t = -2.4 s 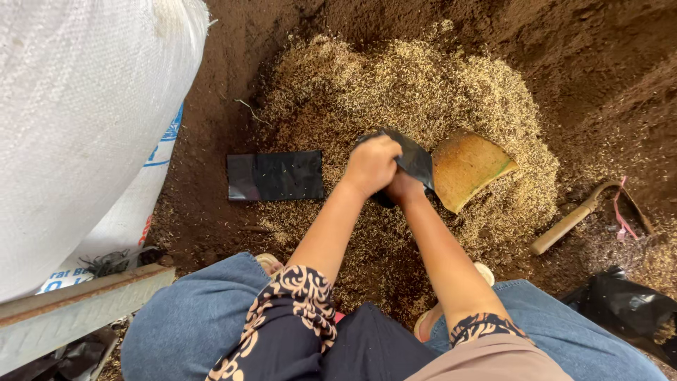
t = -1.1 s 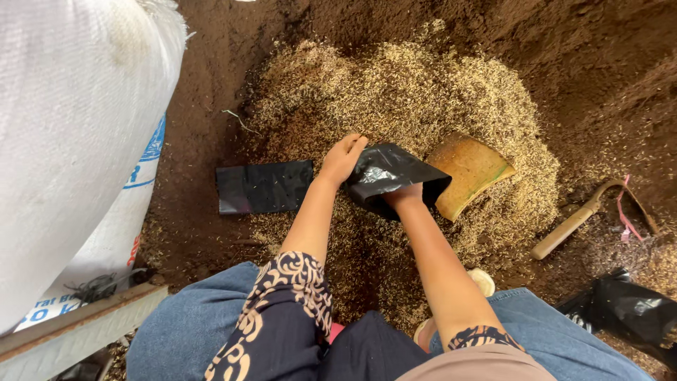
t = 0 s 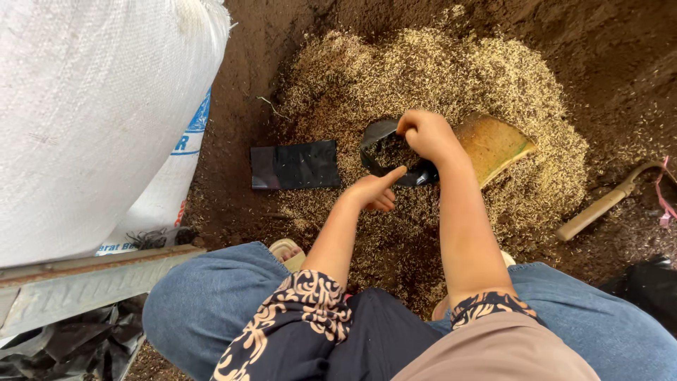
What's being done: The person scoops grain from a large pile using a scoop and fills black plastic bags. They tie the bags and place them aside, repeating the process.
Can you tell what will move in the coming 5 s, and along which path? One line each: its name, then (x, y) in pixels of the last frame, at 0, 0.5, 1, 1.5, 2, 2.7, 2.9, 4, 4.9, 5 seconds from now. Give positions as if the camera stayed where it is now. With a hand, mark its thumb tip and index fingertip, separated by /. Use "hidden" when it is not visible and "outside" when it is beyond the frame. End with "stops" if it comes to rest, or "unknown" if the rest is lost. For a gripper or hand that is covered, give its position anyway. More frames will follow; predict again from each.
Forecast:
black plastic planting bag: (394, 153) (405, 140) (393, 135) (387, 146) (387, 146) (387, 146) (387, 146) (417, 133) (402, 133) (402, 133)
yellow plastic scoop: (493, 149) (493, 149) (493, 149) (491, 159) (545, 176) (474, 170) (488, 164) (438, 112) (525, 182) (496, 171)
left hand: (398, 170)/(388, 199) (379, 122)/(376, 130) (358, 135)/(354, 137) (342, 164)/(337, 163) (408, 184)/(361, 180) (470, 184)/(454, 164) (461, 160)/(467, 154) (395, 128)/(392, 134) (372, 124)/(371, 130) (372, 123)/(371, 129)
right hand: (410, 136)/(400, 127) (443, 127)/(449, 124) (437, 114)/(435, 111) (493, 173)/(508, 173) (553, 195)/(602, 166) (477, 182)/(489, 173) (489, 168)/(486, 169) (419, 98)/(484, 84) (523, 184)/(560, 192) (499, 172)/(525, 176)

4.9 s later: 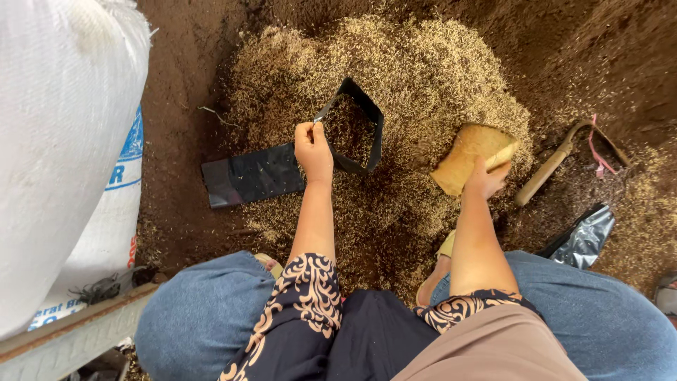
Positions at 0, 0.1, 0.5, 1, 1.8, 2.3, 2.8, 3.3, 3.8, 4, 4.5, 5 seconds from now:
black plastic planting bag: (350, 127) (350, 127) (349, 128) (355, 125) (359, 124) (396, 140) (408, 157) (409, 159) (404, 167) (410, 168) (420, 163) (424, 170)
yellow plastic scoop: (475, 158) (446, 152) (431, 140) (453, 108) (480, 135) (494, 128) stops
left hand: (317, 122)/(317, 129) (317, 121)/(317, 128) (317, 119)/(317, 126) (326, 113)/(326, 120) (329, 115)/(327, 122) (362, 131)/(360, 137) (372, 148)/(367, 152) (380, 149)/(375, 155) (377, 155)/(371, 158) (383, 162)/(369, 166) (389, 157)/(383, 160) (401, 169)/(385, 177)
right hand: (474, 160)/(507, 161) (450, 152)/(474, 151) (438, 138)/(436, 134) (463, 106)/(475, 100) (410, 117)/(426, 108) (432, 134)/(432, 140) (443, 142)/(447, 145) (451, 152)/(452, 142) (443, 159)/(445, 165) (447, 152)/(454, 157) (411, 176)/(394, 156) (421, 120)/(441, 94)

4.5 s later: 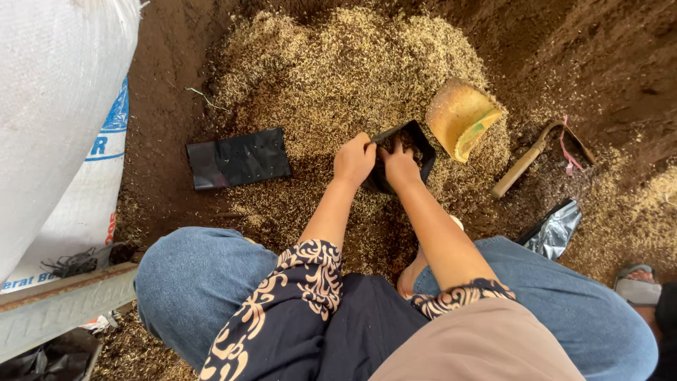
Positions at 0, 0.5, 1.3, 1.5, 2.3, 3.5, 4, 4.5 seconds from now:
black plastic planting bag: (402, 157) (406, 164) (404, 170) (412, 175) (412, 159) (410, 160) (418, 160) (412, 167)
left hand: (372, 145)/(366, 148) (383, 158)/(368, 166) (413, 184)/(410, 184) (390, 164)/(385, 168) (383, 138)/(373, 139) (395, 154)/(381, 128) (402, 145)/(404, 144) (413, 188)/(412, 188)
right hand: (393, 168)/(378, 149) (402, 106)/(421, 86) (413, 196)/(407, 182) (415, 192)/(408, 177) (408, 170)/(406, 166) (416, 154)/(406, 149) (401, 162)/(404, 147) (403, 177)/(407, 159)

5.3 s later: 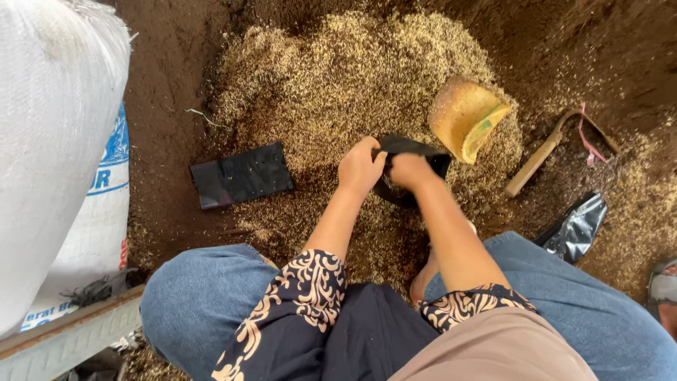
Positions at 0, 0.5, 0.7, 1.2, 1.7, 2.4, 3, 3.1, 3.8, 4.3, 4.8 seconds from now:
black plastic planting bag: (409, 169) (410, 151) (397, 172) (393, 154) (399, 161) (406, 170) (432, 166) (439, 163) (634, 196) (596, 219) (596, 219)
stack of flat black plastic bags: (242, 176) (242, 176) (242, 176) (242, 176) (242, 176) (242, 176) (242, 176) (242, 176) (242, 176) (238, 167) (213, 178)
left hand: (384, 150)/(375, 147) (374, 155)/(373, 169) (360, 156)/(359, 167) (357, 137)/(353, 147) (394, 191)/(376, 199) (373, 168)/(366, 174) (382, 116)/(372, 127) (383, 116)/(378, 133) (362, 154)/(354, 166) (295, 174)/(282, 175) (249, 176)/(247, 175)
right hand: (393, 171)/(390, 165) (436, 142)/(440, 156) (427, 159)/(439, 156) (428, 140)/(427, 138) (420, 141)/(421, 134) (435, 148)/(445, 140) (411, 155)/(417, 155) (448, 143)/(453, 140) (626, 217)/(646, 212) (536, 168)/(548, 156) (348, 135)/(348, 120)

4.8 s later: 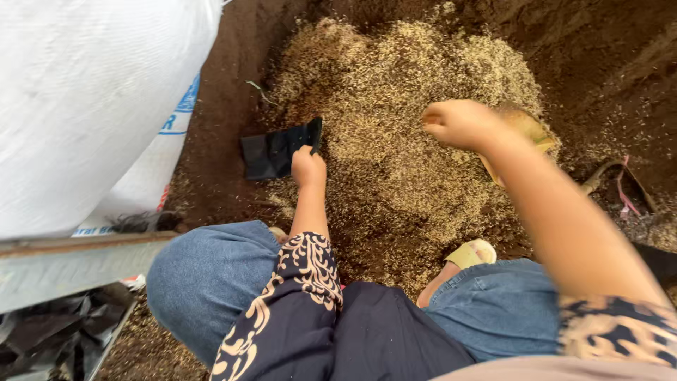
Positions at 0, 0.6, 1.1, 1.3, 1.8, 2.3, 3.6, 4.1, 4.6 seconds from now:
stack of flat black plastic bags: (281, 149) (343, 138) (357, 140) (369, 154) (368, 162) (257, 120) (294, 134) stops
black plastic planting bag: hidden hidden hidden (392, 141) (407, 155) (448, 141) (397, 131) (372, 137) (371, 156)
left hand: (314, 155)/(312, 154) (358, 138)/(362, 130) (362, 146)/(366, 144) (352, 147)/(357, 142) (363, 146)/(367, 152) (232, 117)/(238, 108) (319, 144)/(301, 144) (362, 135)/(364, 133) (351, 144)/(350, 143)
right hand: (425, 130)/(425, 118) (375, 136)/(366, 119) (382, 144)/(378, 136) (403, 148)/(397, 142) (411, 145)/(411, 145) (471, 124)/(469, 125) (406, 130)/(406, 133) (366, 154)/(373, 154) (391, 151)/(390, 153)

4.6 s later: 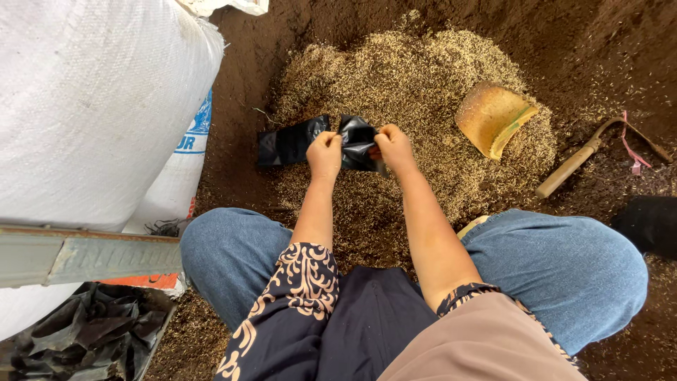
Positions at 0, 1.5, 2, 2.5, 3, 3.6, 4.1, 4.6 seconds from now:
black plastic planting bag: (360, 145) (371, 153) (358, 155) (362, 163) (365, 151) (368, 172) (373, 170) (375, 168)
left hand: (340, 137)/(339, 137) (342, 154)/(338, 148) (328, 147)/(322, 147) (343, 163)/(335, 154) (344, 159)/(329, 154) (343, 170)/(341, 157) (340, 158)/(340, 151) (339, 164)/(340, 157)
right hand: (376, 138)/(375, 141) (411, 153)/(411, 146) (387, 152)/(384, 129) (384, 160)/(377, 150) (394, 150)/(402, 142) (397, 165)/(390, 141) (361, 186)/(360, 166) (361, 180)/(355, 174)

